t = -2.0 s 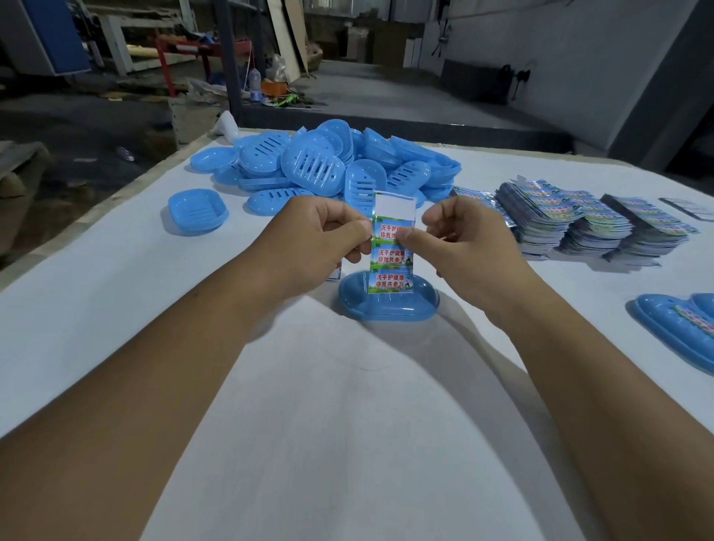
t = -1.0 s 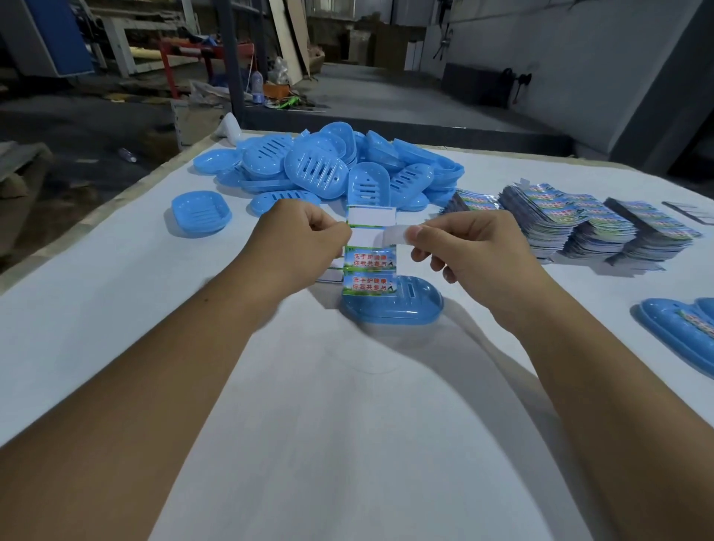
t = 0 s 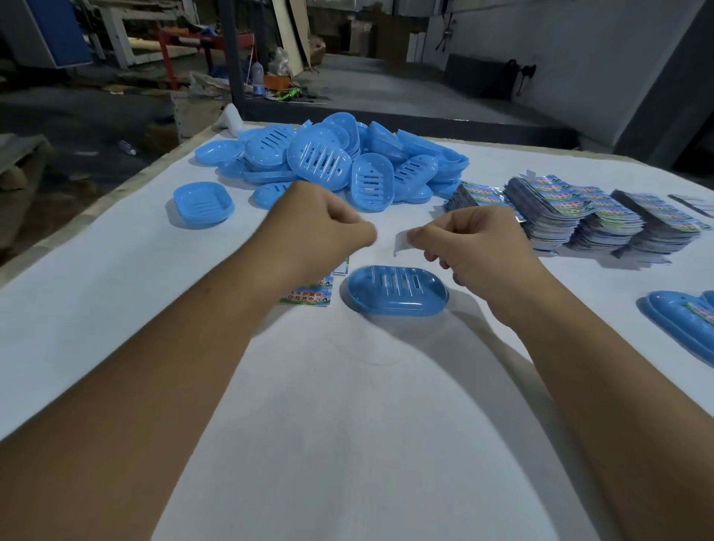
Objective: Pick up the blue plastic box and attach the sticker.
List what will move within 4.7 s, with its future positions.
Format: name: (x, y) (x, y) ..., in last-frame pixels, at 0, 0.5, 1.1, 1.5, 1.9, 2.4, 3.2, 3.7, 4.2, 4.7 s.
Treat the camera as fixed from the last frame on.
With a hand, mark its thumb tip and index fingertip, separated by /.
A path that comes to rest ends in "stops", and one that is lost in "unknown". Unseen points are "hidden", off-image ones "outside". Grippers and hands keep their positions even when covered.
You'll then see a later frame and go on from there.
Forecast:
small colorful sticker: (404, 240) (397, 244) (399, 234) (401, 238) (398, 259) (397, 275) (396, 280) stops
left hand: (368, 234)/(361, 247) (399, 236)/(400, 241) (389, 214)/(372, 226) (391, 221)/(373, 235) (400, 246)/(368, 255) (385, 263)/(356, 271) (386, 266)/(359, 271) (393, 269)/(366, 280) (395, 270)/(360, 274) (355, 210)/(335, 242)
right hand: (408, 233)/(419, 251) (402, 233)/(408, 249) (421, 215)/(428, 247) (415, 229)/(422, 252) (402, 249)/(427, 273) (397, 271)/(423, 278) (397, 276)/(422, 287) (393, 277)/(426, 288) (393, 277)/(430, 285) (384, 324)/(380, 253)

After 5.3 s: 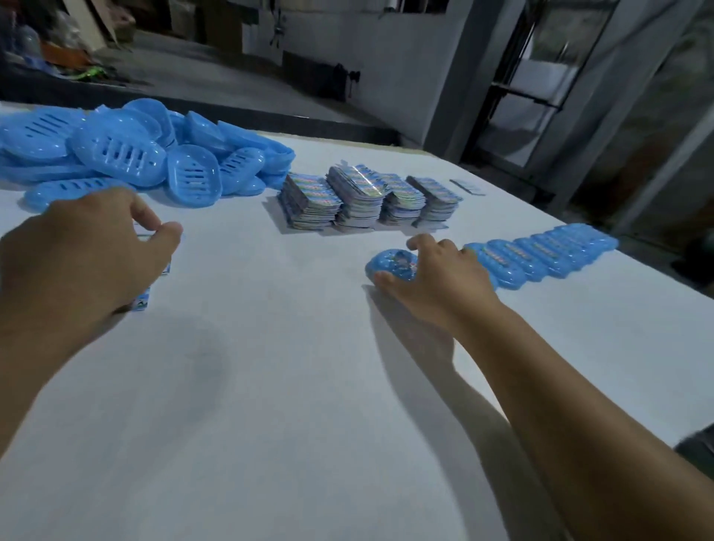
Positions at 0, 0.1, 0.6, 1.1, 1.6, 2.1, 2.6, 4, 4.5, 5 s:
blue slotted plastic soap box: (404, 269) (424, 271) (464, 269) (454, 272) stops
blue slotted plastic soap box: (193, 175) (193, 175) (193, 175) (193, 175) (193, 175) (189, 172) (191, 151) (228, 277) stops
sticker backing strip: (141, 299) (141, 299) (141, 299) (141, 299) (141, 299) (141, 299) (141, 299) (141, 299) (120, 289) (162, 217)
small colorful sticker: (404, 260) (424, 264) (461, 263) stops
small colorful sticker: hidden hidden hidden (133, 287) (133, 287) (133, 287) (133, 287) (133, 287) (149, 258) (166, 227)
small colorful sticker: (138, 303) (138, 303) (138, 303) (138, 303) (138, 303) (138, 303) (138, 303) (138, 303) (118, 308) (159, 249)
left hand: (172, 221)/(140, 225) (166, 220)/(139, 224) (146, 240)/(115, 239) (142, 225)/(124, 235) (123, 229)/(106, 238) (103, 210)/(92, 218) (149, 225)/(117, 160) (165, 185)/(147, 190) (156, 281)/(78, 249) (168, 204)/(119, 180)
right hand: (377, 270)/(411, 246) (397, 271)/(427, 258) (440, 265)/(468, 247) (283, 244)/(291, 242) (204, 250)/(215, 254) (186, 213)/(192, 189) (219, 168)/(216, 182) (233, 308)/(217, 254) (217, 278)/(208, 234) (218, 219)/(224, 222)

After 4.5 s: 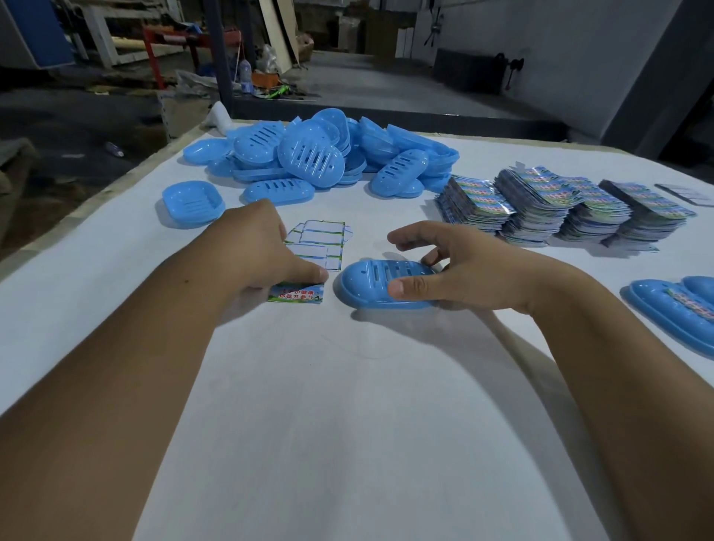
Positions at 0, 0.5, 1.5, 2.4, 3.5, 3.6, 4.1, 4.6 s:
sticker backing strip: (299, 278) (341, 218) (393, 214) (375, 217) (321, 279) hidden hidden hidden
small colorful sticker: (326, 254) (343, 228) (392, 225) (389, 227) (396, 234) (389, 235) (392, 241) (388, 231)
small colorful sticker: (296, 294) (335, 247) (396, 250) (376, 251) (315, 285) hidden hidden hidden
left hand: (328, 276)/(277, 241) (351, 207)/(315, 184) (375, 217)/(358, 196) (348, 219)/(334, 198) (353, 222)/(351, 236) (381, 229)/(381, 241) (383, 227)/(384, 245) (371, 213)/(367, 233)
right hand: (392, 286)/(379, 237) (391, 224)/(394, 227) (402, 211)/(420, 218) (403, 218)/(402, 241) (400, 224)/(414, 241) (393, 227)/(411, 244) (389, 226)/(396, 247) (395, 223)/(404, 241)

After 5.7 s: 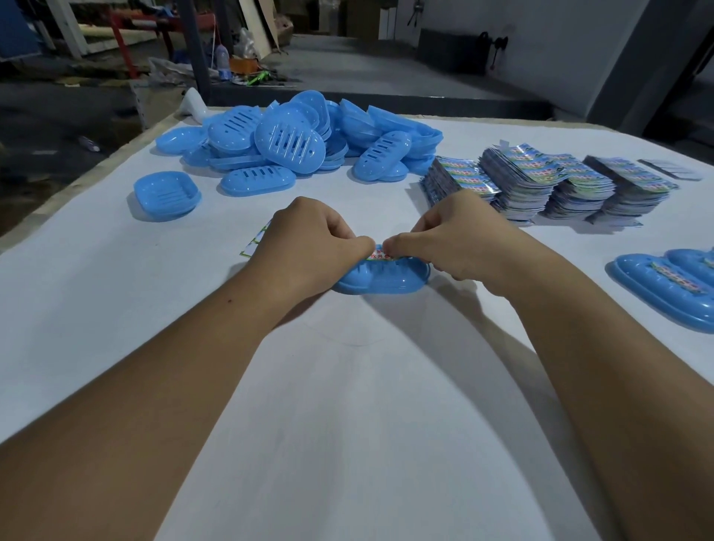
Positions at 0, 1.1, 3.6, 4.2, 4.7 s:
blue slotted plastic soap box: (382, 271) (382, 272) (644, 285) stops
small colorful sticker: (378, 254) (378, 257) hidden (662, 276) (662, 276)
left hand: (366, 243)/(349, 261) (369, 244)/(351, 256) (325, 207)/(307, 211) (240, 192)/(230, 196) (181, 186)/(168, 185)
right hand: (383, 245)/(420, 260) (379, 252)/(414, 264) (633, 262)/(626, 235) (380, 220)/(373, 209) (385, 209)/(379, 203)

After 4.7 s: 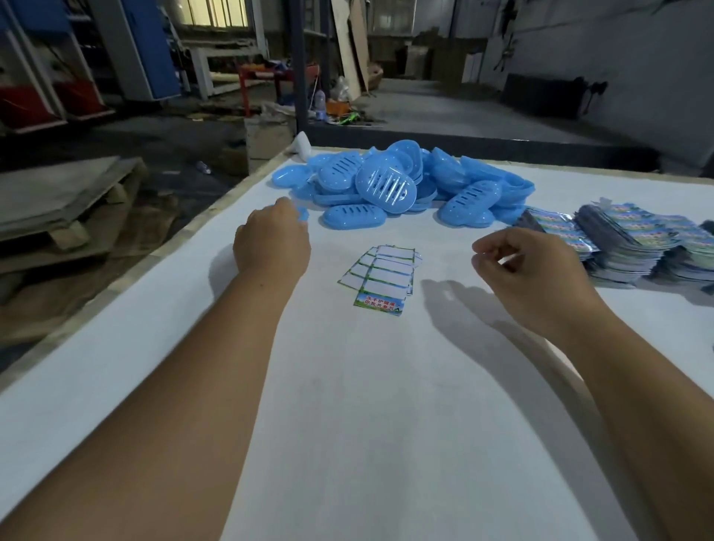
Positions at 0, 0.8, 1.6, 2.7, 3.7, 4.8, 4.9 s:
blue slotted plastic soap box: (287, 215) (455, 254) (468, 303) stops
sticker backing strip: (387, 283) (387, 283) (394, 284) (464, 225) (426, 249) (414, 295) (414, 295)
small colorful sticker: (379, 302) (379, 302) (378, 302) (447, 251) (453, 259) (453, 270) (453, 270)
left hand: (297, 218)/(287, 217) (419, 228)/(431, 241) (401, 285)/(384, 233) (431, 242)/(425, 215) (398, 249)/(388, 225) (458, 262)/(457, 270) (464, 265)/(459, 271)
right hand: (477, 257)/(472, 251) (440, 284)/(442, 231) (446, 302)/(449, 256) (463, 247)/(472, 271) (467, 250)/(472, 273) (460, 258)/(472, 279) (460, 257)/(470, 277)

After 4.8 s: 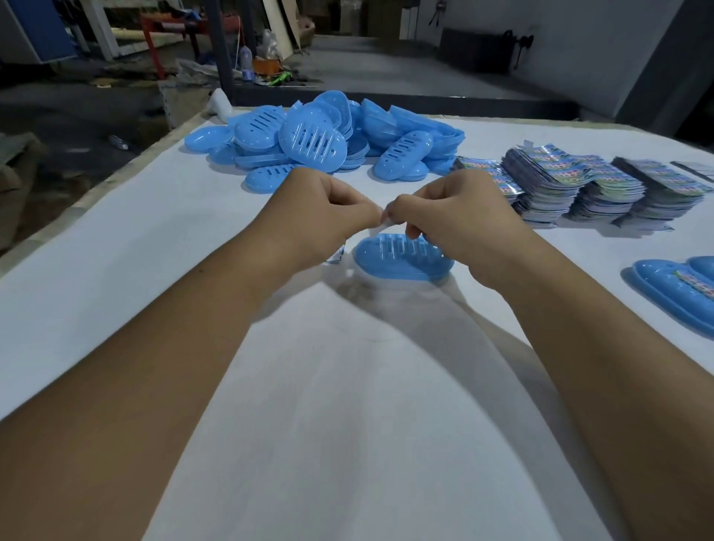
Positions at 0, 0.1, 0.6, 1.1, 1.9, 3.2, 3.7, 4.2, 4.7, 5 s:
blue slotted plastic soap box: (404, 258) (404, 258) (404, 258) (404, 258) (405, 258) (407, 259) (407, 259) (407, 256) (466, 241) (577, 274)
small colorful sticker: (383, 224) (383, 224) (383, 212) (383, 207) (401, 241) (406, 244) (402, 245) (403, 245) (468, 237) (578, 267)
left hand: (385, 214)/(384, 222) (391, 215)/(387, 222) (376, 196)/(368, 211) (366, 198)/(361, 216) (389, 232)/(373, 249) (393, 231)/(373, 244) (399, 234)/(368, 242) (373, 187)/(358, 213) (366, 186)/(349, 203) (372, 193)/(353, 213)
right hand: (387, 209)/(402, 230) (387, 208)/(399, 228) (387, 186)/(385, 222) (391, 200)/(400, 216) (413, 237)/(442, 250) (415, 237)/(438, 250) (403, 237)/(443, 256) (400, 229)/(416, 220) (426, 253)/(471, 238) (531, 275)/(584, 267)

